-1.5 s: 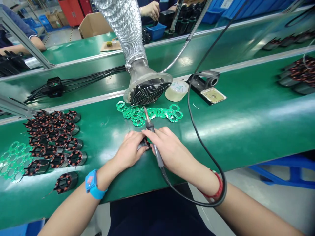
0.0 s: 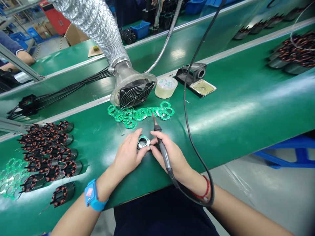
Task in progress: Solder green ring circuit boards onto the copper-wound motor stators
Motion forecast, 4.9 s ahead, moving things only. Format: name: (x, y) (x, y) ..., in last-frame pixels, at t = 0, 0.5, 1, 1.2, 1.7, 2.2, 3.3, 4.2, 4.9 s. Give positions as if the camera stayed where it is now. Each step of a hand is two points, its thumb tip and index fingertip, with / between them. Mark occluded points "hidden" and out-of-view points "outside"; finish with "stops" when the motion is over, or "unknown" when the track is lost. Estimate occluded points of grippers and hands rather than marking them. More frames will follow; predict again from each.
gray soldering iron: (163, 149) (147, 146) (149, 156) (165, 151) (181, 148) (144, 147) (149, 156) (157, 148) (146, 148)
copper-wound motor stator: (143, 144) (137, 143) (133, 144) (135, 144) (135, 144) (134, 144) (132, 145) (133, 145) (134, 144)
green ring circuit board: (143, 142) (137, 140) (133, 141) (134, 141) (134, 141) (133, 141) (132, 142) (132, 142) (135, 142)
thin solder wire: hidden hidden hidden (128, 141) (128, 140) (127, 139) hidden hidden (121, 134)
left hand: (148, 147)/(142, 129) (126, 144)/(129, 147) (128, 140)/(127, 144) (126, 140)/(126, 144) (126, 140)/(126, 143) (125, 141)/(125, 144) (125, 142)/(127, 145) (124, 142)/(125, 144) (128, 142)/(128, 144)
right hand: (153, 146)/(150, 133) (136, 146)/(134, 133) (138, 147)/(131, 141) (145, 145)/(141, 134) (155, 145)/(150, 140) (139, 147)/(127, 135) (138, 148)/(129, 140) (144, 143)/(138, 129) (134, 149)/(131, 133)

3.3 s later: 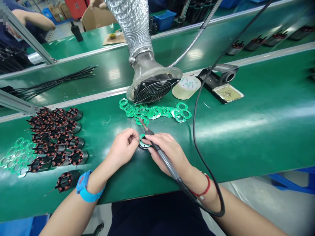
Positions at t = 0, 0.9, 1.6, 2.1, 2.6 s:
gray soldering iron: (164, 157) (175, 151) (160, 149) (162, 157) (204, 158)
thin solder wire: hidden hidden (133, 130) (132, 128) (138, 136)
right hand: (151, 147)/(143, 138) (158, 143)/(156, 127) (146, 148)/(146, 130) (149, 148)/(142, 139) (171, 150)/(166, 141)

